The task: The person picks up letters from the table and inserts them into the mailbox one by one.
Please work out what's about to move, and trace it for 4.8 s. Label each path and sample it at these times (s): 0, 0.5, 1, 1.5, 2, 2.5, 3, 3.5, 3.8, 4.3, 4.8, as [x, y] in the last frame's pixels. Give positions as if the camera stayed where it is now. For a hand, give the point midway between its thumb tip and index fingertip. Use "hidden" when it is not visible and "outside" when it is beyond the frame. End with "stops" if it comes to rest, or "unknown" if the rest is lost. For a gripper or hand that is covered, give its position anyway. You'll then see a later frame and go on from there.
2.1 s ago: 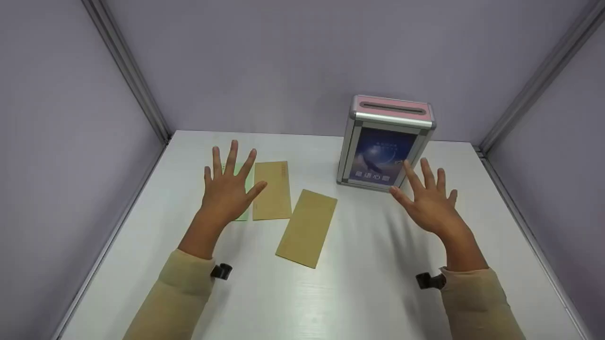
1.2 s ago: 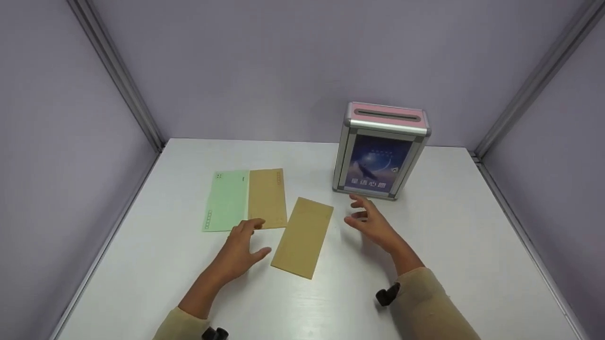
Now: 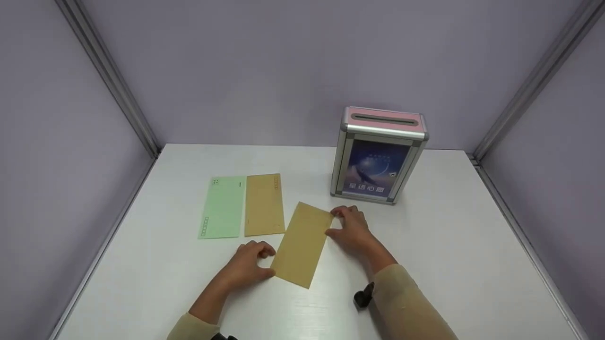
brown paper envelope: [302, 245] [305, 245] [306, 243] [309, 242] [313, 227] [318, 217] [325, 215] [324, 220] [323, 224] [324, 212] [338, 194]
left hand: [277, 262] [278, 261] [279, 261] [277, 267] [279, 258] [284, 249] [293, 242] [300, 229] [302, 215] [303, 201] [314, 187]
right hand: [329, 221] [335, 216] [341, 214] [343, 212] [349, 196] [354, 187] [359, 183] [356, 187] [353, 192] [356, 192] [365, 187]

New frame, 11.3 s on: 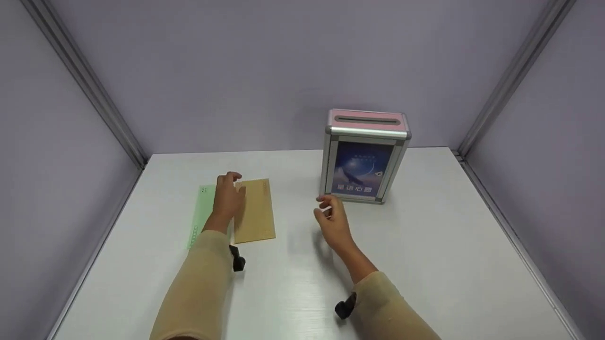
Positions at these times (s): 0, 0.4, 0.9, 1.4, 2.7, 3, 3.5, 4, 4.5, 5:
brown paper envelope: [254, 211] [254, 211] [260, 213] [260, 215] [259, 215] [257, 213] [256, 210] [264, 209] [273, 210] [288, 211]

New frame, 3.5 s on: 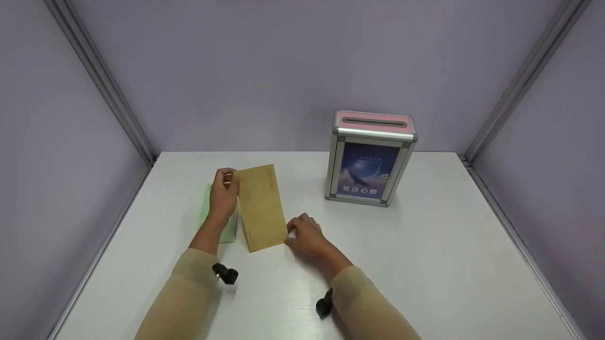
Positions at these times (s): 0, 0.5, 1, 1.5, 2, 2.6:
brown paper envelope: [262, 208] [270, 207] [279, 208] [294, 209] [308, 208] [332, 212]
left hand: [239, 173] [251, 170] [266, 176] [276, 181] [291, 188] [312, 196]
right hand: [287, 234] [291, 237] [291, 236] [305, 234] [328, 228] [358, 200]

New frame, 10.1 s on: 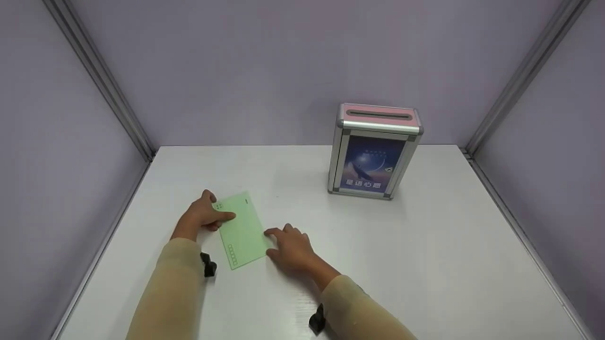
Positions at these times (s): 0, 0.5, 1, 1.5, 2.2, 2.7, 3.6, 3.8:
light green envelope: [240, 230] [241, 233] [242, 234] [239, 235] [249, 220] [266, 213] [314, 221] [328, 220]
left hand: [227, 205] [216, 203] [217, 208] [216, 202] [230, 182] [245, 176] [293, 191] [302, 191]
right hand: [268, 239] [269, 241] [268, 241] [269, 241] [278, 246] [289, 241] [328, 211] [341, 200]

